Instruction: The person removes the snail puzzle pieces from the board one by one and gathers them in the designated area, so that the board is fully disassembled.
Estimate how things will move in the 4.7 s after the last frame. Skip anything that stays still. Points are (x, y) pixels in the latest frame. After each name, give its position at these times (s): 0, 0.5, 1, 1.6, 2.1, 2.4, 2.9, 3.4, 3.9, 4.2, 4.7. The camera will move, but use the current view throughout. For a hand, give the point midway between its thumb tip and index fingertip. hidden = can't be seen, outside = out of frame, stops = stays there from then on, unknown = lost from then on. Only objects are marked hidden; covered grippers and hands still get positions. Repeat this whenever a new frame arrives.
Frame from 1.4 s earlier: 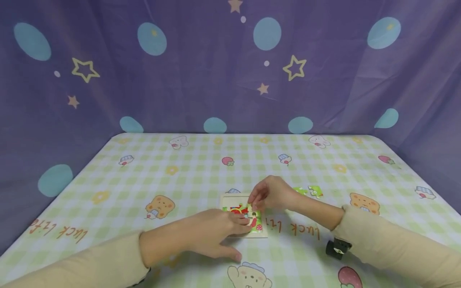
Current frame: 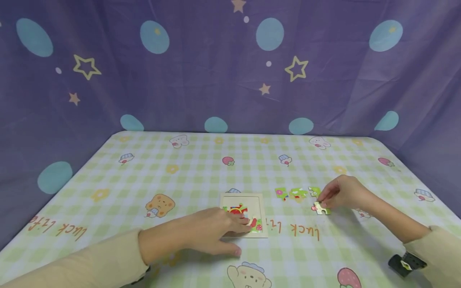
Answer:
red snail-shell center puzzle piece: (243, 210) (243, 210) (243, 210) (243, 210) (242, 213) (242, 213) (242, 212) (243, 211) (259, 208) (274, 208) (300, 207)
left hand: (243, 240) (242, 236) (235, 238) (227, 238) (227, 239) (227, 240) (227, 239) stops
right hand: (314, 206) (314, 201) (291, 190) (250, 203) (238, 211) (237, 210) (237, 208) (237, 206) (254, 204) (269, 202) (292, 203)

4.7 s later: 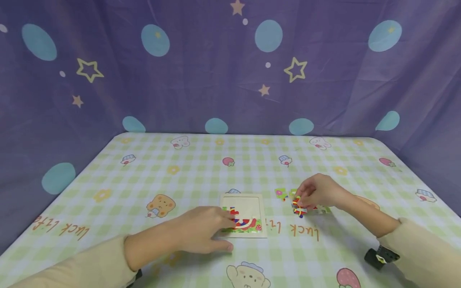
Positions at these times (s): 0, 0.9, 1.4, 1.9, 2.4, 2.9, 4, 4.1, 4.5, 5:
green and red puzzle edge piece: (232, 211) (232, 211) (232, 211) (232, 211) (230, 212) (231, 212) (273, 209) (278, 209) (286, 209) (286, 208)
left hand: (230, 237) (223, 235) (224, 242) stops
right hand: (292, 203) (284, 196) (252, 203) (234, 208) (229, 211) (226, 211) (267, 206) (273, 205) (280, 206) (280, 205)

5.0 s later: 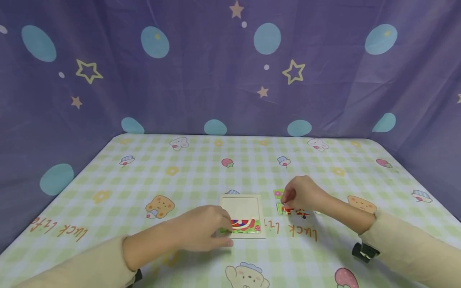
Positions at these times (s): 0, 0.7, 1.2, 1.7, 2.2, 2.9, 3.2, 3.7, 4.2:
puzzle corner piece with pink flower: (254, 226) (254, 226) (254, 227) (252, 227) (252, 226) (253, 226) (256, 224) (284, 224) (318, 223)
right hand: (279, 205) (264, 213) (250, 223) (250, 220) (249, 219) (247, 220) (252, 219) (276, 217) (309, 216)

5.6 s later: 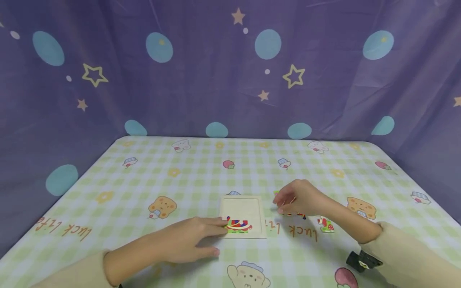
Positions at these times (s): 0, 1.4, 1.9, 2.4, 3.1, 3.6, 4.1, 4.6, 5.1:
red, white and blue striped puzzle piece: (242, 226) (241, 225) (241, 225) (256, 223) (293, 225) (307, 225) stops
left hand: (219, 242) (219, 242) (219, 241) (220, 240) (219, 240) (220, 240) (225, 233) (227, 217) (226, 214)
right hand: (271, 209) (239, 224) (237, 223) (253, 219) (288, 223) (303, 223) (303, 221) (281, 213) (248, 218)

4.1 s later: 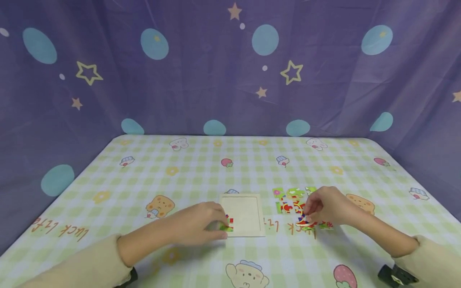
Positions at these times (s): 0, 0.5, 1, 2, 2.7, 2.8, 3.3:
green puzzle corner piece with red tab: (228, 225) (228, 225) (228, 225) (227, 223) (237, 221) (244, 221) hidden
left hand: (223, 232) (225, 216) stops
right hand: (301, 219) (280, 212) (246, 216) (228, 220) (234, 216) (240, 215) unknown

